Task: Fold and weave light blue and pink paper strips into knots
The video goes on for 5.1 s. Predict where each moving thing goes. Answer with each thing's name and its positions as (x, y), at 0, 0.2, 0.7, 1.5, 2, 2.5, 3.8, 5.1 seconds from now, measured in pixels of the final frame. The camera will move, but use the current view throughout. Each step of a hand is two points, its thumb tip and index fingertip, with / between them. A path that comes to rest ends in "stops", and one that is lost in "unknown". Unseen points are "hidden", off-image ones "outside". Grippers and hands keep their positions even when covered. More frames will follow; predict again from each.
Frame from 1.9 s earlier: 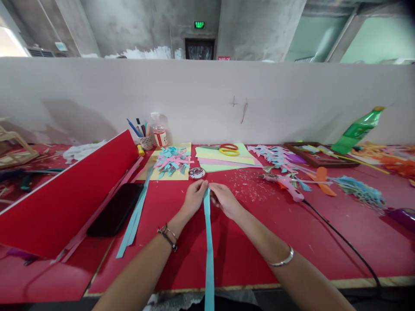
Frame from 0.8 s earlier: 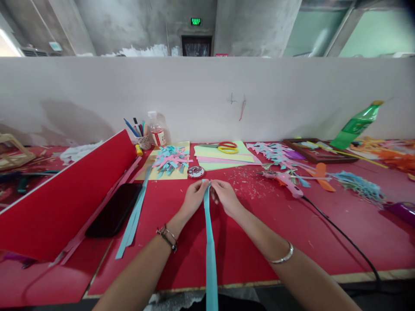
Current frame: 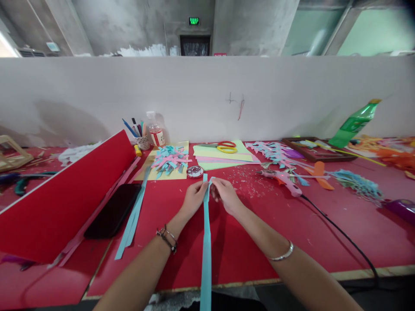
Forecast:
narrow light blue paper strip: (207, 238) (207, 237) (210, 234) (210, 232) (209, 230) (210, 230) (209, 226) (210, 224)

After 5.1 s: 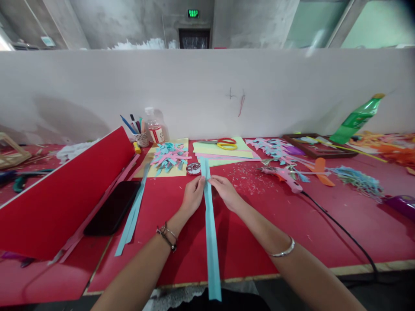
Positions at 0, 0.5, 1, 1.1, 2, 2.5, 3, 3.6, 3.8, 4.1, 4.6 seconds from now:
narrow light blue paper strip: (210, 220) (211, 219) (212, 216) (211, 216) (209, 213) (208, 211) (207, 209) (211, 209) (207, 208) stops

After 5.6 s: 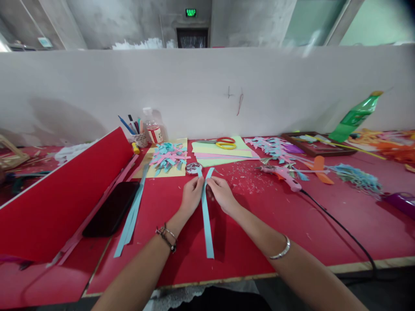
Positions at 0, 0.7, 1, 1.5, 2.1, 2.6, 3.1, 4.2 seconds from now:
narrow light blue paper strip: (205, 203) (203, 198) (204, 196) (210, 189) (204, 188) (206, 184) (201, 193) (209, 186)
left hand: (204, 178)/(205, 188) (206, 178)/(207, 188) (211, 183)/(211, 188) (211, 190)/(214, 189) (207, 183)/(208, 186) (209, 185)/(211, 187) (203, 180)/(203, 188) (211, 189)/(212, 189)
right hand: (207, 179)/(209, 188) (209, 177)/(211, 187) (212, 175)/(213, 177) (218, 173)/(217, 163) (209, 179)/(207, 176) (213, 176)/(213, 175) (205, 180)/(206, 186) (214, 174)/(210, 170)

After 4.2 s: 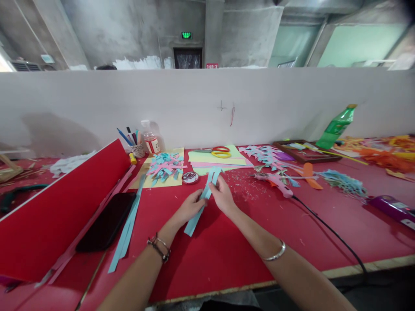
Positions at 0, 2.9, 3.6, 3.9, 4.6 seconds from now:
narrow light blue paper strip: (205, 195) (187, 194) (191, 211) (185, 213) (156, 158)
left hand: (207, 198)/(209, 198) (196, 183)/(195, 186) (191, 203)/(199, 193) (188, 205)/(193, 187) (163, 158)/(163, 171)
right hand: (210, 183)/(206, 179) (196, 183)/(177, 211) (200, 181)/(186, 190) (190, 175)/(170, 190) (212, 173)/(209, 173)

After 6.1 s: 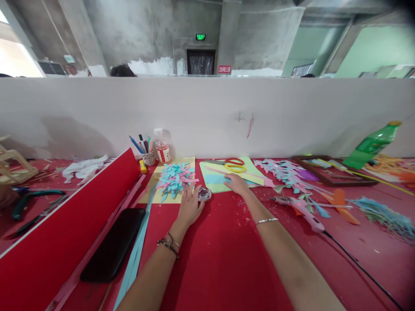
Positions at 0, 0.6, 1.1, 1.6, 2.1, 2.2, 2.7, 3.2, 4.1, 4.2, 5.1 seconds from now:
wide light blue paper strip: (217, 180) (215, 177) (217, 177) (210, 178) (224, 255) (238, 271) (246, 285) (238, 289) (227, 288) stops
left hand: (203, 199)/(201, 186) (203, 200)/(204, 190) (203, 199)/(204, 190) (212, 210)/(203, 183) (204, 253)/(192, 225) (198, 259)/(178, 227) outside/(249, 295) (219, 309)/(222, 295) (206, 296)/(202, 291) (203, 292)/(199, 292) (198, 287)/(198, 280)
right hand: (224, 182)/(224, 177) (222, 180)/(221, 177) (224, 181)/(224, 183) (221, 186)/(218, 187) (232, 270)/(224, 261) (236, 278)/(230, 274) (243, 301)/(232, 288) (242, 309)/(232, 302) (233, 288)/(236, 288) (232, 286)/(237, 286) (232, 283)/(234, 277)

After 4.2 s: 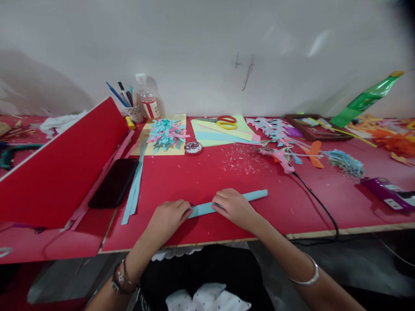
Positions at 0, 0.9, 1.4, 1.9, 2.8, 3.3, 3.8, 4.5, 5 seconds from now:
wide light blue paper strip: (209, 208) (207, 208) (208, 210) (208, 207) (211, 198) (212, 198) (245, 203) stops
left hand: (190, 211)/(187, 212) (186, 209)/(186, 206) (192, 218)/(190, 207) (189, 214)/(191, 209) (196, 203)/(192, 200) (192, 197)/(187, 202) (120, 186)/(121, 180) (102, 193)/(100, 181) (104, 195)/(98, 181)
right hand: (212, 206)/(216, 207) (212, 205)/(214, 203) (213, 214)/(212, 208) (210, 215)/(210, 207) (211, 203)/(208, 197) (213, 199)/(218, 203) (218, 199)/(218, 202) stops

